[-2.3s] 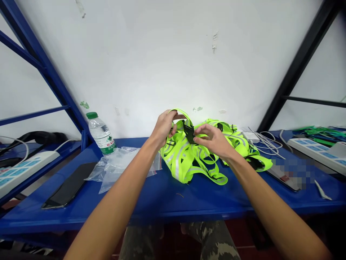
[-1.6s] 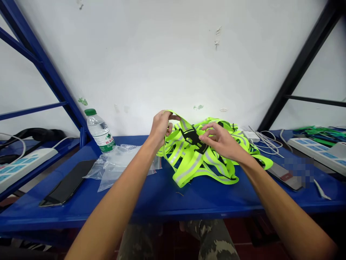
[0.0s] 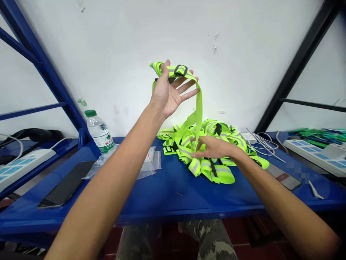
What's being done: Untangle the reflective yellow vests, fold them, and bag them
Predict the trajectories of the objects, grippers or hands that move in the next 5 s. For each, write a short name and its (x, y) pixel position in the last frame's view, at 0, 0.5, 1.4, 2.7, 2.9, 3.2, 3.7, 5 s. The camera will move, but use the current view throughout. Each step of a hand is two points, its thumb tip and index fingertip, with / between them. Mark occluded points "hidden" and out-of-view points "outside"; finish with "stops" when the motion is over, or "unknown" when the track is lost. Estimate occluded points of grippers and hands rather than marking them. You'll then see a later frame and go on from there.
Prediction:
neon yellow reflective strap vest: (196, 137) (205, 122) (204, 135) (191, 127) (191, 135) (194, 145) (190, 150) (188, 152)
left hand: (166, 61)/(177, 63) (152, 82)/(150, 88) (172, 79)/(172, 73) (168, 76)/(155, 54) unknown
right hand: (192, 156)/(192, 146) (224, 74)/(223, 85) (226, 97)/(230, 96) (244, 60)/(256, 60) (215, 96)/(225, 99) (204, 127)/(212, 114) (215, 173)/(198, 165) (199, 153)/(194, 145)

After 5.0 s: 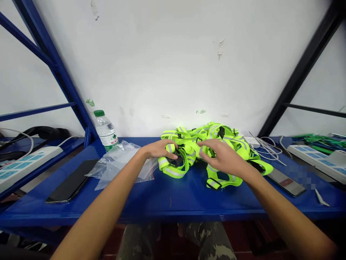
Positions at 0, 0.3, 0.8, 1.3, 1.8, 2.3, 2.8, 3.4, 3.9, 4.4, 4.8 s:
neon yellow reflective strap vest: (192, 153) (192, 153) (190, 127) (193, 142) (190, 147) (191, 151) (190, 151) (189, 153) (191, 141) (194, 138) (194, 131)
left hand: (178, 159)/(178, 150) (181, 152)/(178, 150) unknown
right hand: (203, 154)/(198, 146) (209, 165)/(199, 160) (266, 78)/(269, 80) (225, 106)/(226, 109) (200, 134)/(198, 136) (197, 141)/(196, 147) (195, 144)/(193, 149) (195, 162)/(189, 148) (224, 144)/(238, 140) (235, 128)/(247, 133) (244, 119)/(257, 127)

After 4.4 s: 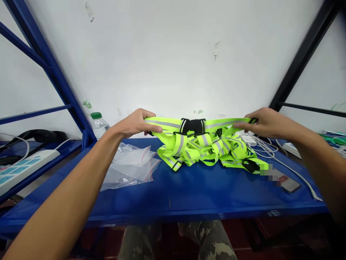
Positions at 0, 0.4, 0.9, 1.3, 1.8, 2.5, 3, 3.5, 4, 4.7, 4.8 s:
neon yellow reflective strap vest: (192, 139) (191, 132) (194, 141) (192, 137) (191, 151) (193, 156) (194, 138) (196, 138) (198, 150) (194, 150) (194, 152)
left hand: (164, 131)/(156, 132) (155, 115)/(145, 113) (157, 136)/(158, 129) (156, 124)/(154, 126) (177, 107)/(180, 104) (199, 115)/(196, 98) (164, 143)/(170, 141) (165, 124)/(162, 125) (178, 162)/(177, 158) (164, 140)/(166, 138) (165, 137)/(167, 135)
right hand: (232, 128)/(243, 133) (240, 120)/(253, 127) unknown

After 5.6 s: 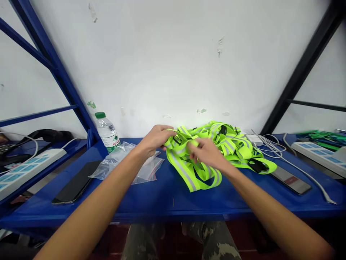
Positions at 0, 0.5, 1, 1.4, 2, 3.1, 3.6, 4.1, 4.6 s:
neon yellow reflective strap vest: (190, 157) (187, 154) (188, 153) (182, 154) (192, 160) (196, 168) (195, 169) (190, 170) (189, 163)
left hand: (179, 134)/(178, 131) (182, 118)/(185, 110) (169, 99)/(174, 98) (152, 96)/(153, 98) (148, 140)/(149, 137) (187, 203)/(179, 179) (203, 211)/(199, 181) (198, 202)/(194, 189) (197, 194)/(193, 179)
right hand: (187, 144)/(188, 152) (189, 137)/(187, 135) (204, 137)/(201, 128) (210, 144)/(209, 144) (245, 149)/(232, 143) (217, 194)/(209, 168) (202, 151)/(206, 149) (189, 132)/(195, 135) (190, 139)/(191, 134)

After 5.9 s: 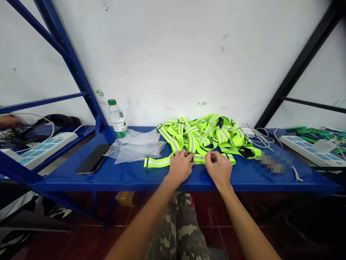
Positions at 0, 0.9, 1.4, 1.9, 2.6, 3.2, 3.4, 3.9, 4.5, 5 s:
neon yellow reflective strap vest: (187, 147) (188, 145) (186, 145) (183, 144) (185, 146) (186, 147) (187, 147) (185, 147) (183, 146) (179, 147)
left hand: (194, 163)/(193, 157) (196, 160)/(197, 158) (198, 162)/(199, 160) (188, 151)/(185, 151) (186, 150)/(184, 146) (182, 149)/(181, 146) (182, 152)/(180, 146) (183, 156)/(181, 146) (182, 159)/(180, 149) (161, 165)/(149, 158)
right hand: (209, 152)/(208, 156) (220, 154)/(227, 155) (219, 150)/(230, 146) (196, 157)/(189, 151) (191, 158)/(195, 148) (203, 159)/(198, 147) (206, 160)/(199, 148) (198, 160)/(191, 159) (191, 163)/(183, 160) (190, 164)/(182, 159)

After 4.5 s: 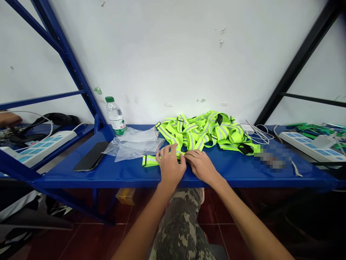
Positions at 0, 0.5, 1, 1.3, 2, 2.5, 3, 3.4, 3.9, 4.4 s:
neon yellow reflective strap vest: (181, 143) (177, 144) (182, 141) (184, 142) (181, 144) (181, 145) (182, 149) (185, 152) (185, 149) (186, 147)
left hand: (180, 156)/(178, 146) (159, 162)/(146, 156) (182, 153)/(185, 150) (188, 159)/(189, 157) (193, 166)/(191, 152) (187, 167)/(187, 157) (194, 186)/(193, 168) (190, 180)/(194, 169) (191, 164)/(188, 164) (189, 149)/(183, 154)
right hand: (189, 160)/(181, 157) (188, 161)/(180, 156) (190, 163)/(181, 157) (196, 161)/(190, 163) (195, 161)/(193, 155) (191, 172)/(187, 162) (200, 177)/(191, 171) (201, 179)/(193, 171) (197, 169)/(192, 164) (194, 158)/(191, 156)

